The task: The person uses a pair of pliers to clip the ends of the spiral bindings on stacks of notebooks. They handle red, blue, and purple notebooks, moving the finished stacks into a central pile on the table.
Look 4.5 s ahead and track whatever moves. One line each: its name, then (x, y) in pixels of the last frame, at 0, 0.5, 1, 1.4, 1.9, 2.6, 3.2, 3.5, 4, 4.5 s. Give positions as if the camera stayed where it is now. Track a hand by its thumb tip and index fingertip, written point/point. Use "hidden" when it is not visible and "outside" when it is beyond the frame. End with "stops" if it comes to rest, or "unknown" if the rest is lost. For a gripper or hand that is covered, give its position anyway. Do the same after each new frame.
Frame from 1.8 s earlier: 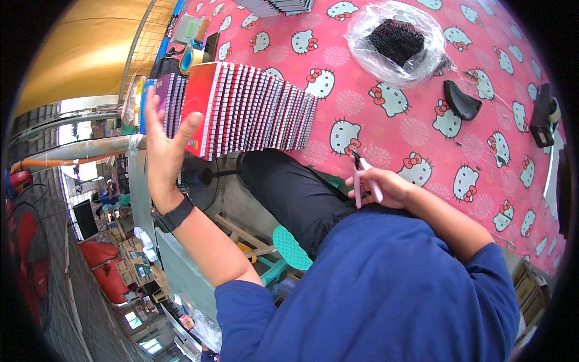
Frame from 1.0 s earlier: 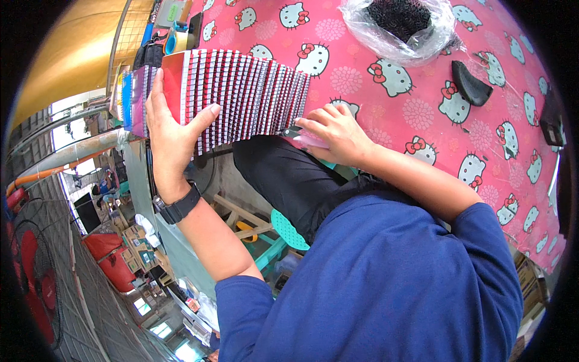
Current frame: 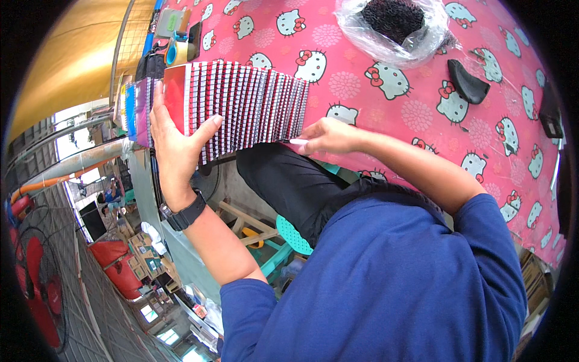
pink-handled pliers: (297, 142) (304, 141) (308, 140) (303, 141) (307, 141) (308, 141) (308, 143) (312, 146) (311, 138) (313, 141)
right hand: (304, 153)/(301, 142) (315, 148)/(298, 129) (317, 150)/(306, 129) (311, 148)/(308, 139) (315, 149)/(303, 130) (317, 153)/(306, 131) (316, 153)/(307, 132) (307, 148)/(309, 148) (322, 146)/(308, 127) (315, 148)/(316, 135)

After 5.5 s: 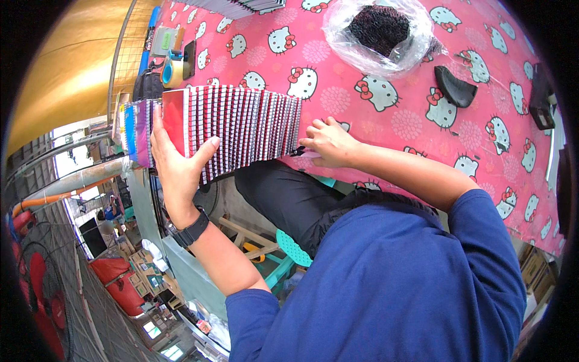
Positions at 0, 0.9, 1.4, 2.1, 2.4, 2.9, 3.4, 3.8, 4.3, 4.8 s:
pink-handled pliers: (306, 152) (318, 147) (307, 149) (316, 143) (315, 146) (347, 144) (343, 136) (340, 134) (345, 135) (345, 135)
stack of red notebooks: (230, 129) (230, 129) (230, 129) (230, 129) (230, 129) (231, 126) (242, 98) (260, 35) outside outside
right hand: (317, 159)/(305, 143) (305, 151)/(314, 146) (319, 157)/(312, 142) (307, 148)/(314, 142) (324, 150)/(322, 136) (354, 147)/(347, 128) (345, 137)/(341, 117) stops

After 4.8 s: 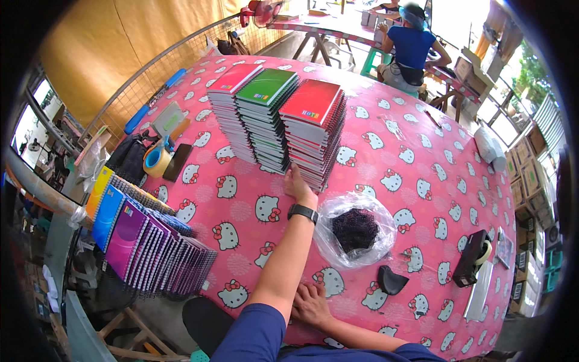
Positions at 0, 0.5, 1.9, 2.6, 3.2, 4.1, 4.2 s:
stack of red notebooks: (314, 129) (310, 130) (315, 138) (293, 162) (278, 173) stops
stack of green notebooks: (268, 116) (268, 116) (262, 122) (239, 141) (226, 166) stops
stack of pink notebooks: (233, 109) (233, 109) (221, 118) (203, 130) (192, 160) stops
plastic bag of black clippings: (355, 230) (355, 230) (355, 230) (355, 230) (347, 231) (348, 221) (343, 218)
left hand: (295, 162)/(296, 166) (214, 155)/(217, 153) (220, 137)/(230, 134) (204, 154)/(215, 149) (268, 220)/(261, 208) (136, 329)/(138, 322) (135, 328)/(136, 321)
right hand: (289, 304)/(291, 289) (367, 194)/(359, 187) (334, 149)/(318, 160) (322, 175)/(305, 185) (321, 266)/(317, 242) (320, 224)/(327, 203) (316, 226)/(323, 203)

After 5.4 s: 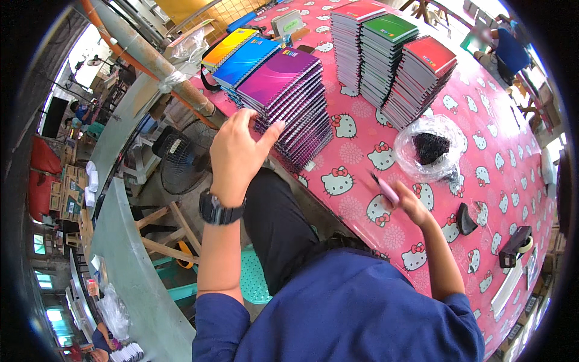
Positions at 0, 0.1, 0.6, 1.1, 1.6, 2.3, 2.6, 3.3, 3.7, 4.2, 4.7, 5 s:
pink-handled pliers: (385, 188) (368, 155) (298, 116) (295, 119) (292, 119) (297, 121) (293, 123) (292, 131) (299, 131) (293, 135) (244, 107) (361, 112)
left hand: (274, 124)/(253, 117) (267, 115)/(252, 116) (267, 117)/(255, 116) (268, 119)/(260, 117) (269, 119)/(259, 116) (267, 121)/(258, 123) (264, 121)/(257, 122) (261, 125)/(248, 128) (262, 128)/(250, 132) (264, 128)/(254, 137) (248, 131)/(250, 137) (329, 136)/(329, 133)
right hand: (395, 204)/(385, 191) (387, 171)/(362, 156) (314, 137)/(316, 111) (307, 138)/(314, 112) (305, 134)/(310, 108) (310, 136)/(317, 113) (305, 143)/(316, 126) (303, 149)/(313, 135) (306, 146)/(320, 127) (305, 151)/(314, 142) (245, 117)/(260, 100) (346, 126)/(358, 107)

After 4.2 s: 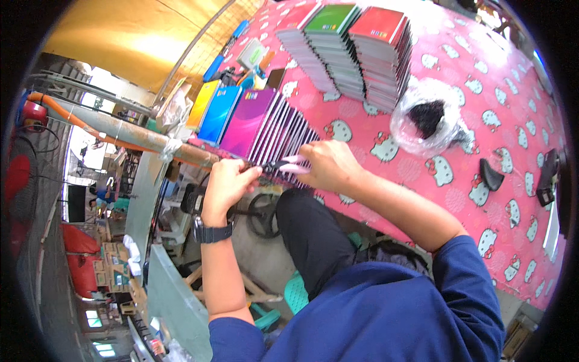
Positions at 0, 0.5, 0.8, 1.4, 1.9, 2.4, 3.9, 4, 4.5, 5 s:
pink-handled pliers: (285, 166) (227, 162) (329, 122) (401, 183) (305, 159) (297, 164) (297, 172) (297, 173) (311, 178) (254, 155)
left hand: (258, 169)/(253, 180) (243, 179)/(248, 183) (305, 162)/(307, 156) (302, 192)/(301, 185) (275, 171)/(264, 167) (272, 174)/(264, 169) (271, 177)/(260, 173) (271, 176)/(261, 173) (264, 178)/(257, 172) (266, 184)/(259, 177)
right hand: (303, 176)/(309, 163) (235, 169)/(242, 147) (325, 140)/(329, 116) (395, 192)/(397, 183) (318, 167)/(316, 149) (310, 169)/(311, 156) (311, 180)/(312, 162) (309, 181)/(312, 166) (314, 193)/(321, 182) (270, 163)/(254, 134)

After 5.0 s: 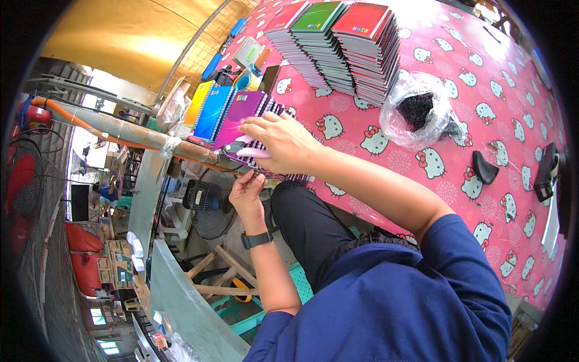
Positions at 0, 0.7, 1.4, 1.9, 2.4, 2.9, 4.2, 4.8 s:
pink-handled pliers: (244, 148) (420, 137) (268, 94) (279, 80) (300, 167) (292, 166) (295, 163) (300, 167)
left hand: (259, 176)/(252, 169) (385, 115)/(378, 94) (209, 156)/(212, 139) (208, 155)/(205, 138) (274, 174)/(264, 171) (272, 172)/(265, 169) (275, 172)/(268, 171) (278, 172)/(270, 172)
right hand: (259, 155)/(244, 129) (404, 141)/(407, 124) (253, 104)/(263, 90) (271, 79)/(274, 88) (310, 173)/(310, 158) (304, 172)/(307, 155) (308, 170)/(310, 154) (309, 171)/(316, 158)

